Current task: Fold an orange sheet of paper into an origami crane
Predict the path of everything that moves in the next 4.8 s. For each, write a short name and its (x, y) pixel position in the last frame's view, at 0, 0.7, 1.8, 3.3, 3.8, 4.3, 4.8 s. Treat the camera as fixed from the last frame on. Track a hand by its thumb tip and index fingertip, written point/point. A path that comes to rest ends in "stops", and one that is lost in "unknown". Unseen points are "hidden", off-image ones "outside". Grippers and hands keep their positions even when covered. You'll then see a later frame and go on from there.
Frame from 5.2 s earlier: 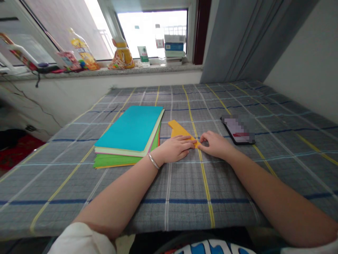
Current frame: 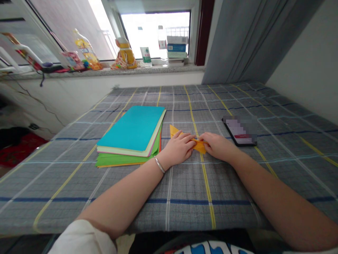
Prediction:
right hand: (206, 143)/(200, 143) (210, 150)/(198, 149) (198, 143)/(198, 144) (208, 144)/(206, 142) (205, 150)/(200, 148) (207, 150)/(203, 149) (210, 152)/(208, 152)

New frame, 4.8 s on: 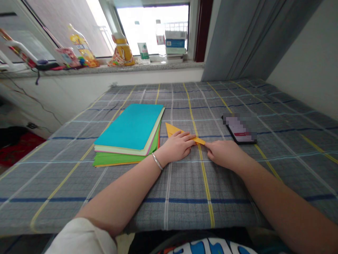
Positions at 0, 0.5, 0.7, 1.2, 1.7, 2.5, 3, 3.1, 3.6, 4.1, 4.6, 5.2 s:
orange folded origami paper: (183, 135) (183, 136) (184, 136) (184, 136) (186, 136) (189, 122) (203, 131) stops
left hand: (191, 148)/(196, 145) (190, 148)/(194, 146) (190, 147)/(192, 145) (190, 146)/(194, 141) (191, 144)/(194, 132) (188, 137)/(186, 119) (192, 144)/(196, 135) (192, 146)/(197, 137) (191, 152)/(199, 140) (195, 149)/(198, 139) stops
right hand: (209, 150)/(207, 151) (212, 150)/(207, 149) (213, 146)/(207, 146) (201, 139)/(206, 143) (202, 136)/(205, 140) (202, 138)/(198, 138) (193, 150)/(193, 150) (194, 151)/(194, 151) (197, 148)/(197, 150) (196, 147)/(198, 147) (199, 146)/(199, 144) (198, 147)/(199, 138)

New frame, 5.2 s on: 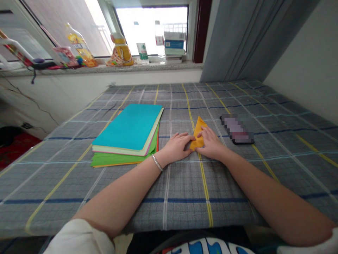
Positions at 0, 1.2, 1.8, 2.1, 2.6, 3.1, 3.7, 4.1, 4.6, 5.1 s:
orange folded origami paper: (201, 133) (201, 134) (201, 134) (200, 134) (195, 135) (190, 133) (185, 134) (184, 135) (188, 136) (190, 136)
left hand: (192, 151)/(195, 140) (189, 153)/(194, 152) (187, 154)/(189, 157) (188, 144)/(189, 145) (192, 139)/(191, 131) (185, 135)/(184, 134) (189, 129)/(186, 130) (191, 131)/(192, 124) (191, 134)/(191, 120) (193, 135)/(193, 122)
right hand: (196, 148)/(197, 138) (202, 145)/(202, 134) (202, 145)/(202, 134) (202, 145)/(203, 129) (199, 137)/(202, 120) (192, 134)/(195, 121) (189, 137)/(189, 122) (187, 139)/(188, 121) (187, 137)/(190, 119) (186, 141)/(191, 118)

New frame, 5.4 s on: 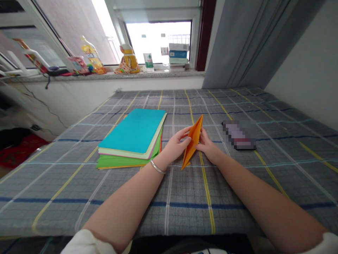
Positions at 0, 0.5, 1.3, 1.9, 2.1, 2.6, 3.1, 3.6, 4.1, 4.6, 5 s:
left hand: (193, 139)/(195, 128) (183, 137)/(190, 129) (179, 140)/(186, 134) (181, 138)/(187, 131) (182, 139)/(187, 133) (181, 139)/(186, 133) (180, 141)/(185, 135) (180, 143)/(187, 136) (183, 144)/(189, 138) (183, 144)/(187, 138) (183, 143)/(187, 135)
right hand: (192, 146)/(193, 125) (198, 141)/(193, 129) (204, 143)/(204, 142) (203, 139)/(203, 138) (201, 138)/(201, 137) (203, 138)/(201, 137) (206, 142)/(205, 144) (206, 144)/(204, 147) (208, 145)/(202, 144) (196, 149)/(194, 141) (194, 146)/(191, 137)

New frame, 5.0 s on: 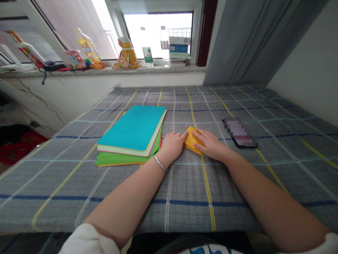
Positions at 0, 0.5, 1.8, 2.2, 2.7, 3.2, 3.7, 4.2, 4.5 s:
left hand: (183, 140)/(187, 132) (177, 134)/(181, 128) (194, 146)/(190, 133) (194, 146)/(191, 135) unknown
right hand: (195, 143)/(191, 134) (202, 137)/(198, 137) (200, 143)/(196, 143) (201, 141)/(198, 142) (196, 138)/(191, 130) (198, 136)/(192, 129) (196, 138)/(191, 130) (201, 141)/(196, 132) (203, 145)/(199, 135)

